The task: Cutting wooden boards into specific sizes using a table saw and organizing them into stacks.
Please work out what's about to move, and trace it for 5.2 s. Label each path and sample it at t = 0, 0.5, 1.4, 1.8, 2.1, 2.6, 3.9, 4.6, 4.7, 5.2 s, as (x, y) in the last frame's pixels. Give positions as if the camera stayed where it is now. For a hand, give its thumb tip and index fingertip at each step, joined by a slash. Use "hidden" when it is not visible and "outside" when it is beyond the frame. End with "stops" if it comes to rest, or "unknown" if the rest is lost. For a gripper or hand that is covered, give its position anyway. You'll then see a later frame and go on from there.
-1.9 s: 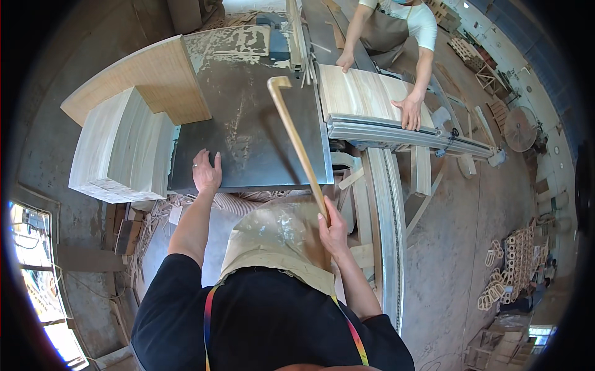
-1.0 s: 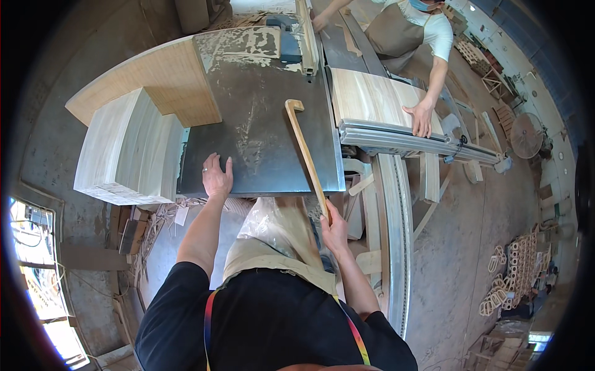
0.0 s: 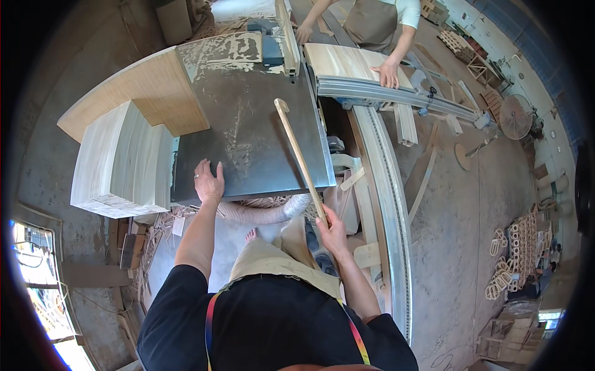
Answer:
hooked wooden stick: (300, 159) (301, 141) (329, 83) (317, 83) (320, 69) (306, 61) (306, 94) (316, 142) (322, 165) (342, 160)
pale wooden strip: hidden hidden hidden hidden hidden hidden (291, 76) (309, 116) (319, 137) (315, 168)
right hand: (320, 221)/(322, 205) (320, 211)/(322, 193) (333, 181)/(335, 164) (324, 154)/(329, 141) (329, 131)/(332, 120) (321, 107)/(321, 97) (318, 138)/(318, 126) (327, 222)/(329, 204) (334, 249)/(340, 231) (356, 254)/(360, 239)

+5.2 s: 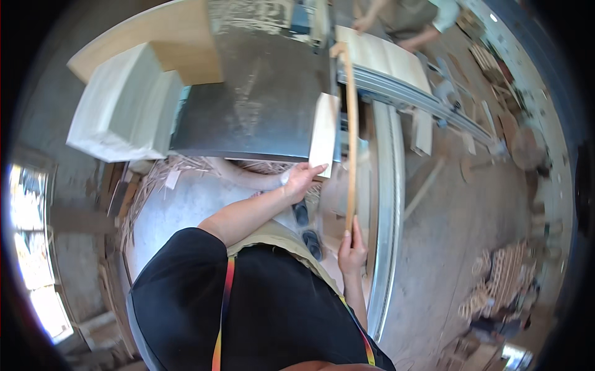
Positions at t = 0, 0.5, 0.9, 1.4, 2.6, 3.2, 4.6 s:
hooked wooden stick: (352, 134) (299, 107) (286, 113) (286, 110) (331, 67) (325, 90) (288, 106)
pale wooden strip: (324, 134) (200, 144) (157, 140) (162, 115) (158, 105) (158, 105) hidden
pale wooden strip: hidden hidden hidden hidden (320, 50) (323, 62) (174, 130)
left hand: (321, 165)/(322, 171) (209, 173)/(215, 171) (167, 172)/(174, 169) (170, 153)/(173, 155) (186, 175)/(190, 189) (281, 163)/(280, 176) (165, 171)/(174, 169)
right hand: (348, 235)/(355, 220) (319, 188)/(321, 171) (307, 190)/(308, 175) (308, 190)/(310, 175) (339, 110)/(341, 96) (322, 157)/(328, 142) (305, 182)/(307, 167)

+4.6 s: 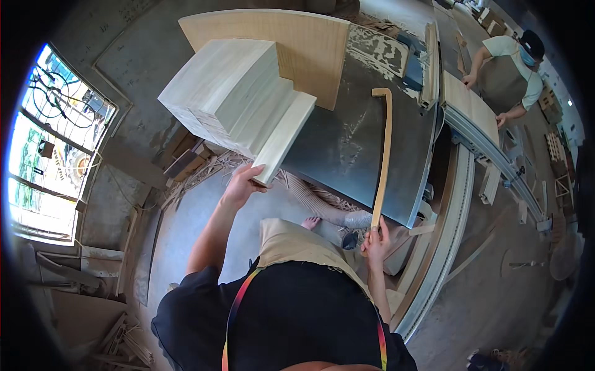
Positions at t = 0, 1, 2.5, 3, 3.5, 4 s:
hooked wooden stick: (386, 156) (422, 141) (421, 146) (401, 199) (426, 177) (389, 147)
pale wooden strip: (284, 137) (278, 110) (278, 108) (278, 108) (278, 108) hidden
pale wooden strip: hidden hidden (428, 121) (418, 170) (394, 184) (289, 131)
left hand: (260, 169)/(267, 170) (263, 137)/(264, 163) (351, 180)/(351, 188) (396, 201)/(394, 220) (373, 206)/(369, 208) (258, 169)/(265, 164)
right hand: (375, 228)/(381, 216) (399, 221)/(408, 210) (403, 198)/(412, 187) (363, 277)/(376, 267) (391, 261)/(402, 252) (382, 213)/(386, 201)

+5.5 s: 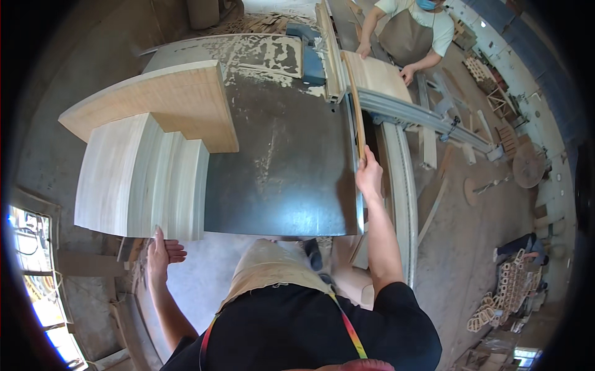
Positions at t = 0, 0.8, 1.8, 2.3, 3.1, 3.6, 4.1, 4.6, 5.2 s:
hooked wooden stick: (358, 107) (345, 124) (339, 199) (315, 162) (300, 155) (350, 112) (334, 76) (337, 115) (338, 158)
pale wooden strip: hidden (339, 105) (327, 187) (256, 201) (174, 172) (171, 165) stops
pale wooden strip: hidden hidden hidden hidden hidden hidden hidden (330, 98) (337, 131)
left hand: (157, 228)/(179, 246) (226, 236)/(234, 245) (330, 207)/(339, 218) (238, 243)/(243, 238) (156, 218)/(170, 215) (176, 213)/(181, 228) (178, 214)/(179, 222) (203, 234)/(205, 238) (303, 227)/(301, 234)
right hand: (363, 163)/(367, 150) (348, 174)/(352, 160) (339, 298)/(345, 285) (332, 236)/(334, 221) (325, 231)/(326, 217) (351, 189)/(356, 175) (348, 118)/(350, 108) (344, 159)/(347, 147) (338, 227)/(344, 212)

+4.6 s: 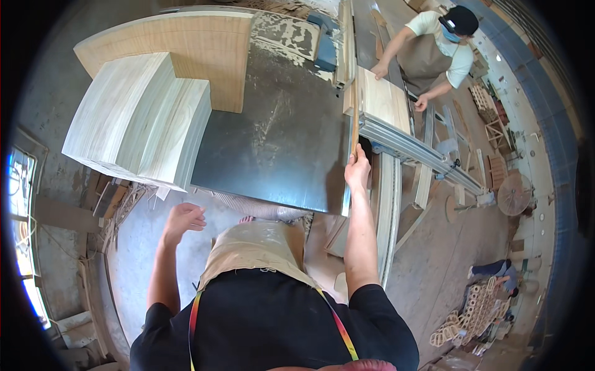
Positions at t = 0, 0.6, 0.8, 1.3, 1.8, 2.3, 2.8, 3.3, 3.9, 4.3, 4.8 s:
hooked wooden stick: (355, 116) (350, 157) (347, 193) (358, 200) (306, 165) (304, 156) (334, 143) (358, 105) (355, 119) (351, 144) (341, 206)
pale wooden strip: (351, 98) (354, 131) (355, 163) (338, 202) (232, 192) (150, 158) (153, 137) (156, 117) stops
pale wooden strip: hidden hidden hidden hidden hidden hidden hidden hidden (350, 99) (354, 118) (353, 181)
left hand: (202, 210)/(201, 214) (303, 217)/(298, 224) (327, 211)/(324, 218) (329, 226)/(327, 228) (207, 237)/(211, 227) (131, 201)/(143, 196) (135, 198)/(155, 212) (138, 168)/(152, 189) (188, 213)/(188, 225) (268, 226)/(259, 233) (333, 209)/(333, 223)
right hand: (352, 159)/(357, 148) (337, 223)/(345, 209) (330, 268)/(340, 256) (339, 296)/(346, 285) (312, 238)/(314, 224) (318, 232)/(318, 218) (332, 226)/(337, 213) (359, 163)/(365, 151) (351, 162)/(355, 153) (341, 196)/(348, 184) (325, 290)/(333, 278)

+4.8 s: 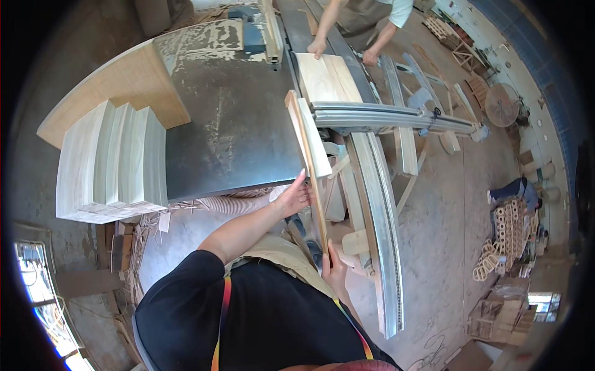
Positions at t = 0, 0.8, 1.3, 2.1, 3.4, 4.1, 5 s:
hooked wooden stick: (310, 167) (297, 130) (267, 141) (300, 96) (297, 98) (314, 175) (267, 141)
pale wooden strip: (310, 137) (258, 182) (148, 192) (129, 161) (128, 148) (128, 148) hidden
pale wooden strip: hidden hidden hidden hidden (289, 74) (309, 147) (133, 190)
left hand: (305, 174)/(314, 188) (246, 221)/(252, 217) (146, 236)/(159, 227) (137, 208)/(155, 224) (216, 209)/(222, 225) (311, 173)/(321, 183) (134, 252)/(142, 241)
right hand: (326, 256)/(330, 242) (328, 217)/(328, 201) (307, 204)/(303, 191) (322, 183)/(324, 167) (311, 149)/(313, 136) (330, 267)/(334, 253) (301, 202)/(297, 190)

